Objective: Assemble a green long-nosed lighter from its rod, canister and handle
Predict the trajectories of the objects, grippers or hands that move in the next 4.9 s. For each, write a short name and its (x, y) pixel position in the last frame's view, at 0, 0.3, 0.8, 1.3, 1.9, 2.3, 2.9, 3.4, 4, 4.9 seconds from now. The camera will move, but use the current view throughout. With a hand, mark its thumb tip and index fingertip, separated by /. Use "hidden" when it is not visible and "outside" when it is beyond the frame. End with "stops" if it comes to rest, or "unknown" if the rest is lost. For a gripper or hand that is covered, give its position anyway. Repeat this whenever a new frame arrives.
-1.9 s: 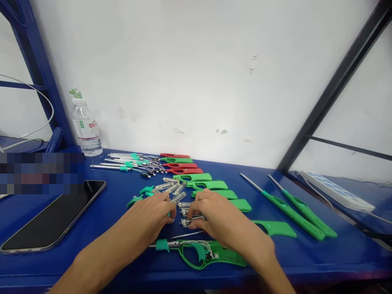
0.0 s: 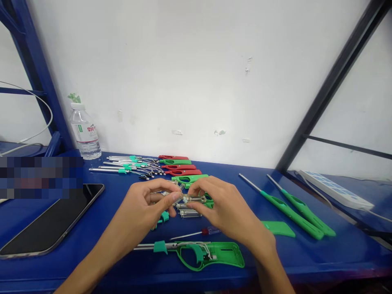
clear gas canister: (194, 198) (194, 198) (193, 199) (190, 203) (190, 203) (189, 204) (187, 204) (188, 201) (218, 207) (218, 228)
left hand: (186, 190)/(182, 196) (187, 194)/(182, 200) (185, 192)/(182, 198) (186, 197)/(169, 208) (185, 194)/(162, 210) (182, 197)/(158, 214) (183, 196)/(159, 216) (181, 195)/(175, 202) (179, 239)/(184, 248) (179, 239)/(185, 252)
right hand: (189, 203)/(190, 200) (188, 203)/(189, 198) (188, 203)/(189, 200) (187, 206)/(190, 207) (184, 206)/(196, 213) (183, 206)/(196, 213) (183, 204)/(195, 213) (184, 202)/(187, 207) (207, 213)/(210, 215) (215, 230)/(223, 240)

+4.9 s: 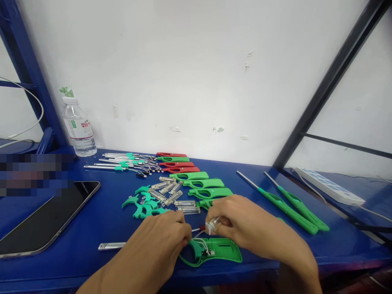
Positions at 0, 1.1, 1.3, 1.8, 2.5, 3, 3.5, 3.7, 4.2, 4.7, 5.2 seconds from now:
clear gas canister: (216, 225) (213, 220) (214, 220) (213, 211) (212, 214) (212, 215) (211, 215) (211, 217) stops
left hand: (177, 236)/(183, 249) (184, 223)/(185, 237) (187, 224)/(189, 237) (189, 220)/(197, 231) (192, 221)/(200, 230) (192, 219)/(198, 229) (190, 218)/(196, 232) (190, 217)/(196, 232) (192, 216)/(198, 228) (191, 217)/(198, 228) (187, 219)/(196, 230)
right hand: (213, 226)/(221, 237) (211, 218)/(201, 228) (211, 220)/(202, 228) (203, 228)/(203, 217) (205, 215)/(204, 219) (204, 213)/(203, 218) (203, 217)/(202, 220) (202, 220)/(204, 222) (201, 220)/(203, 222) (202, 223)/(204, 226) (201, 222)/(202, 226)

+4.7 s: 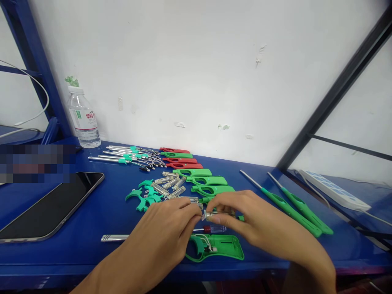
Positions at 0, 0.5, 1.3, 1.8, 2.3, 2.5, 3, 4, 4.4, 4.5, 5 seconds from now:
left hand: (195, 213)/(201, 224) (191, 214)/(199, 226) (188, 218)/(201, 227) (189, 215)/(198, 230) (189, 215)/(199, 229) (189, 216)/(202, 226) (194, 212)/(200, 219) (189, 213)/(197, 225) (190, 212)/(198, 226) (190, 211)/(198, 225) (186, 213)/(197, 227)

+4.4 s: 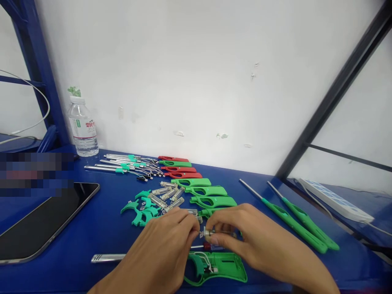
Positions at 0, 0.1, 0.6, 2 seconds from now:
left hand: (188, 228)/(197, 243) (189, 226)/(197, 242) (185, 228)/(196, 244) (176, 236)/(193, 239)

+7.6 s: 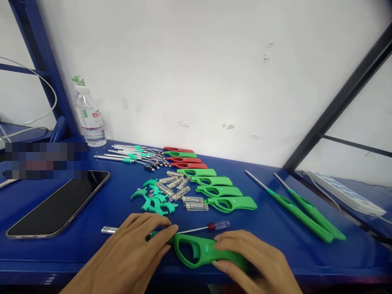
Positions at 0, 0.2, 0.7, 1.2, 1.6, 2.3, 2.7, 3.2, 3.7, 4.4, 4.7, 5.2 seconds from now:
green lighter handle with metal rod: (195, 252) (195, 252) (195, 252) (194, 253) (196, 253) (195, 253) (195, 252) (196, 252) (198, 252) (208, 258) (208, 259) (210, 261)
green handle cover half: (211, 251) (210, 250) (210, 250) (209, 251) (210, 251) (209, 251) (209, 251) (210, 252) (212, 252) (222, 260) (222, 262) (222, 266)
left hand: (158, 235)/(180, 228) (162, 230)/(180, 233) (164, 233)/(179, 237) (166, 230)/(178, 239) (163, 236)/(181, 234) (160, 236)/(172, 244) (163, 229)/(172, 251) (153, 245)/(178, 239) (145, 244)/(174, 242) (163, 251)/(189, 244) (175, 253)/(194, 245) (164, 263)/(195, 257)
right hand: (216, 262)/(215, 254) (215, 262)/(213, 256) (216, 262)/(213, 255) (216, 260)/(212, 255) (217, 260)/(214, 253) (218, 260)/(211, 254) (216, 261)/(207, 256) (212, 261)/(212, 262) (215, 260)/(209, 256) (222, 254)/(211, 243) (217, 259)/(210, 246) (218, 271)/(214, 252)

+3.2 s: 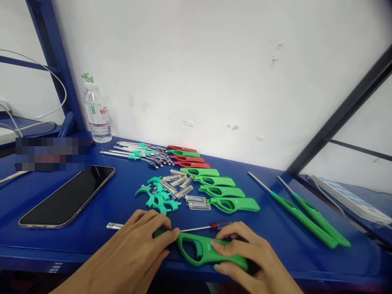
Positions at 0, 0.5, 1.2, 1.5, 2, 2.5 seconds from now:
green lighter handle with metal rod: (197, 251) (199, 251) (209, 257) (209, 258) (211, 260) (214, 252)
green handle cover half: (213, 251) (214, 251) (224, 259) (225, 261) (224, 264) (231, 257)
left hand: (157, 240)/(181, 236) (148, 240)/(177, 239) (166, 247)/(192, 242) (178, 250)/(197, 243) (166, 259)/(197, 255) (171, 251)/(205, 234)
right hand: (214, 260)/(214, 261) (217, 259)/(211, 255) (224, 254)/(213, 242) (219, 258)/(212, 245) (220, 270)/(217, 251) (222, 263)/(221, 246)

